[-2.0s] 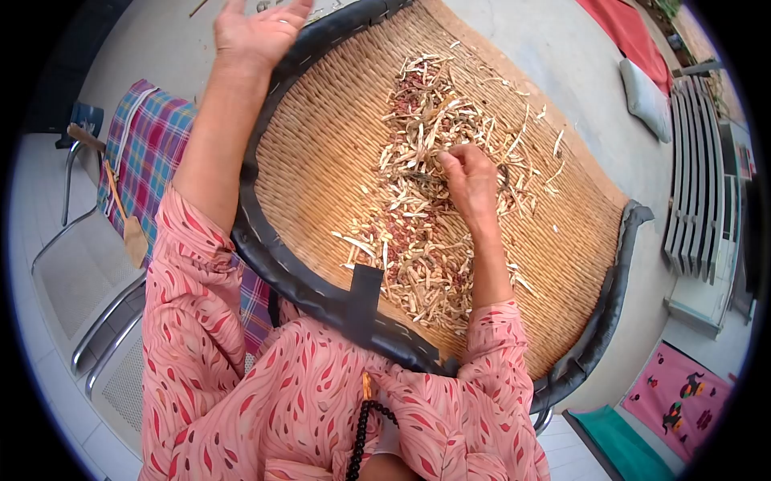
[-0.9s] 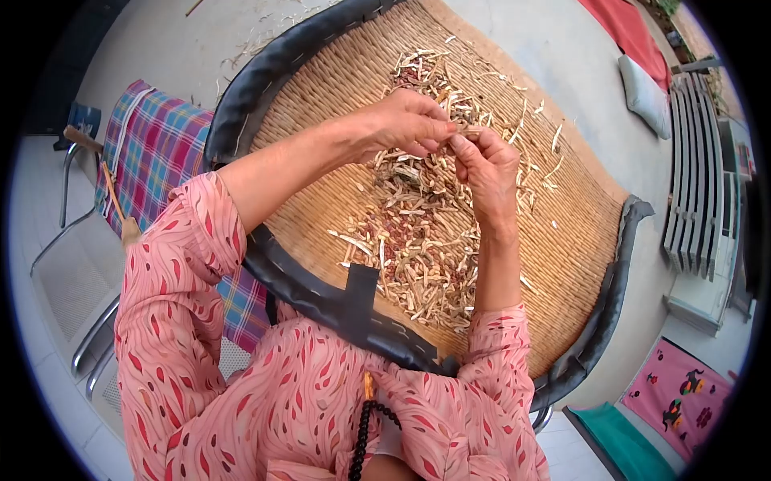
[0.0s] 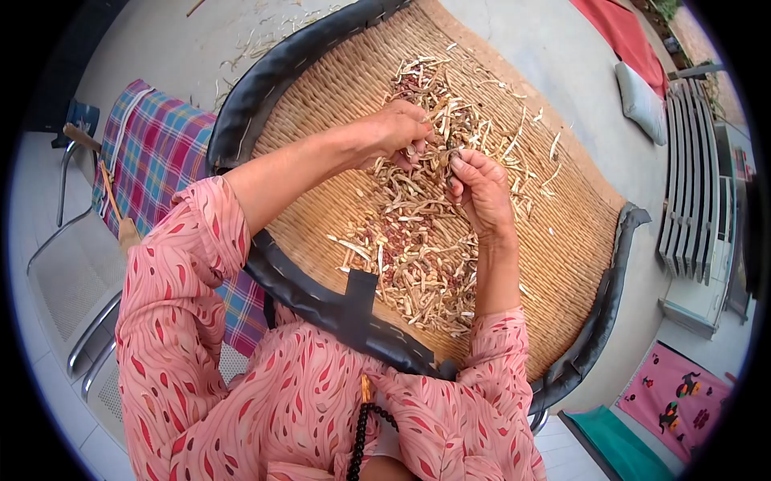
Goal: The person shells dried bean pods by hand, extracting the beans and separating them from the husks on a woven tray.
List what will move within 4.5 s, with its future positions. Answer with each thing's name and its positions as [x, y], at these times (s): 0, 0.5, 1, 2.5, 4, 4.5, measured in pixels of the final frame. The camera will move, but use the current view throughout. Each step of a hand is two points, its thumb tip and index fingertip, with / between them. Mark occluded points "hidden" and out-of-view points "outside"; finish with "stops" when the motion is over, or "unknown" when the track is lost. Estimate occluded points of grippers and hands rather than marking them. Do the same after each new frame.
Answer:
bunch of dark dried bean pods: [429, 126] [441, 131] [442, 123] [446, 148] [462, 155] [454, 147]
left hand: [433, 127]/[430, 142] [444, 128]/[438, 136] [442, 124]/[434, 133] [459, 130]/[439, 140] [446, 156]/[446, 145] [455, 150]/[436, 144]
right hand: [455, 157]/[450, 157] [467, 153]/[461, 152] [502, 174]/[507, 172] [475, 148]/[469, 155] [468, 160]/[471, 152] [466, 159]/[477, 139]

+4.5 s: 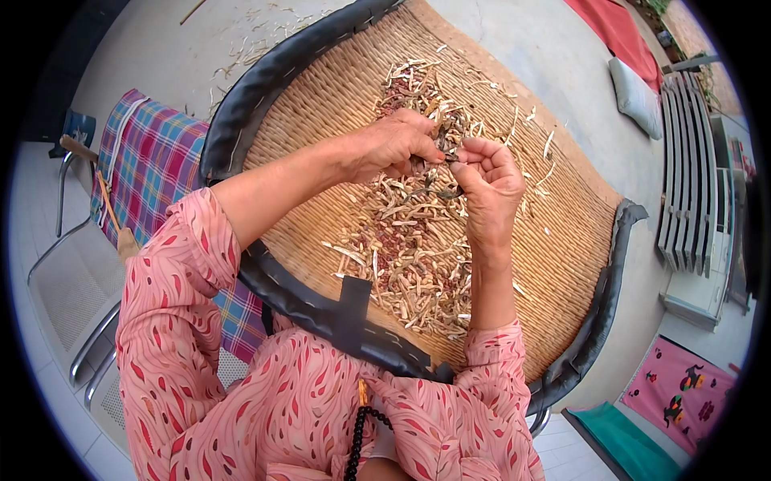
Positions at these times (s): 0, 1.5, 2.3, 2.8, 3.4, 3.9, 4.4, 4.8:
brown dried bean pod: hidden [446, 182] [455, 156] [452, 155] [455, 149] [454, 143] hidden hidden
left hand: [444, 154]/[425, 149] [413, 93]/[409, 98] [450, 170]/[447, 162] [448, 165]/[440, 167] [451, 149]/[446, 155] [451, 147]/[450, 145] [339, 7]/[354, 18] [416, 137]/[415, 133]
right hand: [456, 163]/[466, 142] [458, 183]/[458, 181] [462, 151]/[463, 150] [458, 149]/[455, 153] [471, 146]/[464, 154] [468, 142]/[459, 147] [428, 164]/[419, 165] [428, 163]/[431, 162]

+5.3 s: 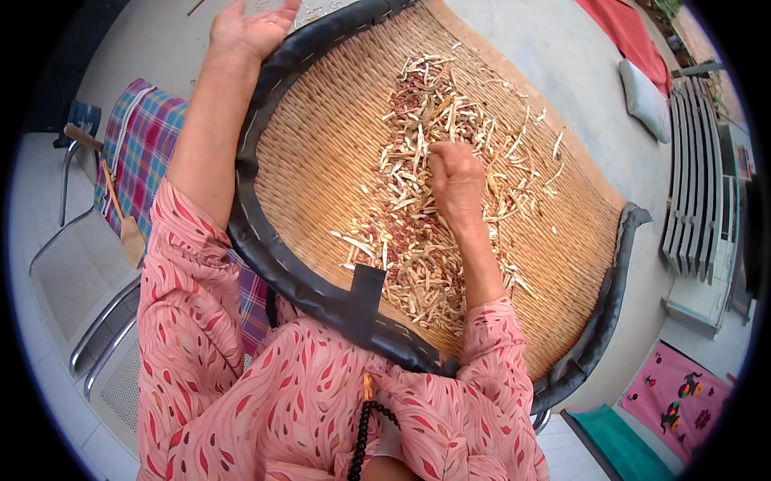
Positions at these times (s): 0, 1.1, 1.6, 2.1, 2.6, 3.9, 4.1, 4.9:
thin pale bean pod: hidden [444, 127] [448, 132] [448, 127] [448, 155] hidden hidden hidden
dark curved bean pod: hidden hidden hidden hidden hidden hidden [480, 116] [443, 140]
left hand: [244, 6]/[277, 7] [437, 138]/[427, 144] [434, 140]/[433, 142] [440, 123]/[436, 125] [437, 158]/[431, 157] outside [324, 1]/outside [438, 137]/[433, 130]
right hand: [441, 152]/[436, 157] [452, 128]/[453, 134] [456, 133]/[454, 138] [461, 132]/[457, 134] [438, 160]/[436, 155] [451, 155]/[450, 156] [486, 123]/[483, 126] [435, 148]/[434, 150]

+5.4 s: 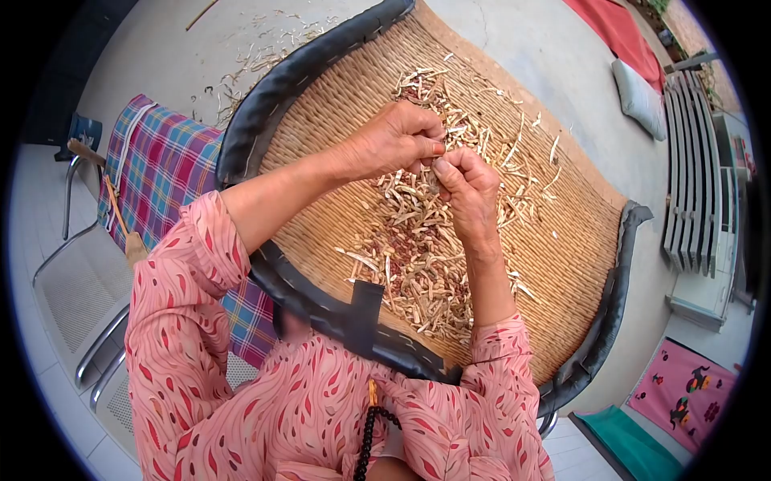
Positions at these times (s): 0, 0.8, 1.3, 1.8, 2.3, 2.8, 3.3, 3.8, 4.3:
dark curved bean pod: [438, 154] [445, 156] [450, 140] [453, 127] [457, 128] [448, 130] [372, 34] hidden hidden
curled brown bean pod: hidden hidden hidden hidden hidden hidden hidden [439, 115] [457, 142]
left hand: [442, 148]/[431, 155] [449, 142]/[444, 149] [456, 153]/[447, 153] [459, 142]/[459, 132] [463, 141]/[463, 133] [457, 143]/[457, 129] [417, 52]/[419, 48] [360, 25]/[381, 38] [437, 150]/[433, 150]
right hand: [437, 162]/[438, 170] [452, 160]/[450, 163] [453, 157]/[461, 157] [463, 157]/[476, 155] [469, 158]/[481, 160] [462, 160]/[471, 163] [476, 144]/[479, 142] [444, 130]/[437, 130] [462, 147]/[460, 146]

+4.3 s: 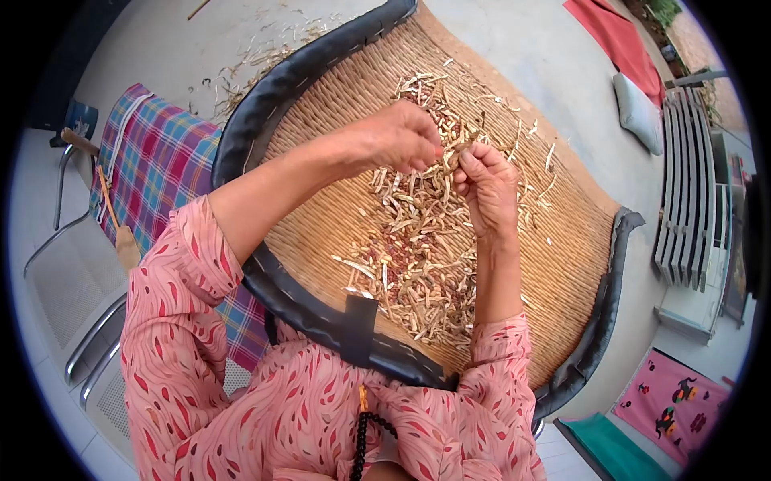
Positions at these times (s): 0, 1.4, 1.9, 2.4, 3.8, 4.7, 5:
curled brown bean pod: [460, 146] [452, 152] [441, 81] hidden hidden hidden hidden
pale dried bean pod: hidden hidden hidden [419, 165] [445, 141] [442, 125] hidden
left hand: [442, 152]/[436, 152] [436, 137]/[432, 136] [431, 93]/[431, 93] [349, 11]/[371, 17] [435, 134]/[430, 139] [442, 128]/[431, 139] [289, 4]/[315, 7]
right hand: [465, 150]/[463, 149] [446, 143]/[446, 135] [463, 137]/[463, 130] [408, 177]/[426, 175] [455, 149]/[451, 153] [454, 149]/[451, 154] [446, 160]/[449, 168]

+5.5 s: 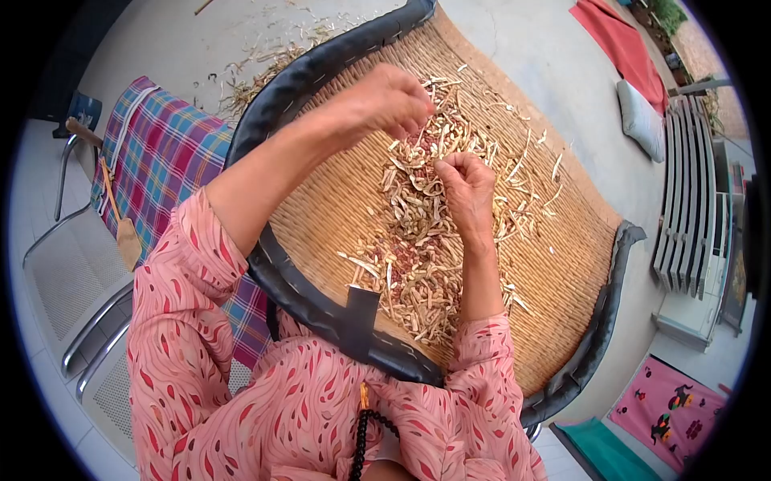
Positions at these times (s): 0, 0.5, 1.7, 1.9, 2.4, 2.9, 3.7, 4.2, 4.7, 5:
thin pale bean pod: [438, 159] [442, 152] [447, 150] [444, 143] [438, 156] [438, 144] hidden hidden hidden hidden
yellowish bean pod: hidden hidden hidden hidden hidden [505, 207] [496, 192] [457, 170] [469, 164] [464, 167]
left hand: [430, 110]/[428, 112] [443, 140]/[434, 148] [438, 150]/[429, 153] [431, 140]/[419, 139] [445, 143]/[437, 146] [434, 148]/[427, 152] [415, 70]/[419, 67] [455, 166]/[446, 169] [459, 169]/[453, 174] [456, 173]/[450, 176]
right hand: [439, 163]/[442, 169] [443, 160]/[447, 165] [453, 164]/[451, 164] [456, 162]/[455, 158] [445, 156]/[444, 156] [433, 157]/[454, 131] [492, 200]/[496, 205] [457, 175]/[455, 177] [468, 173]/[464, 177] [463, 175]/[458, 178]

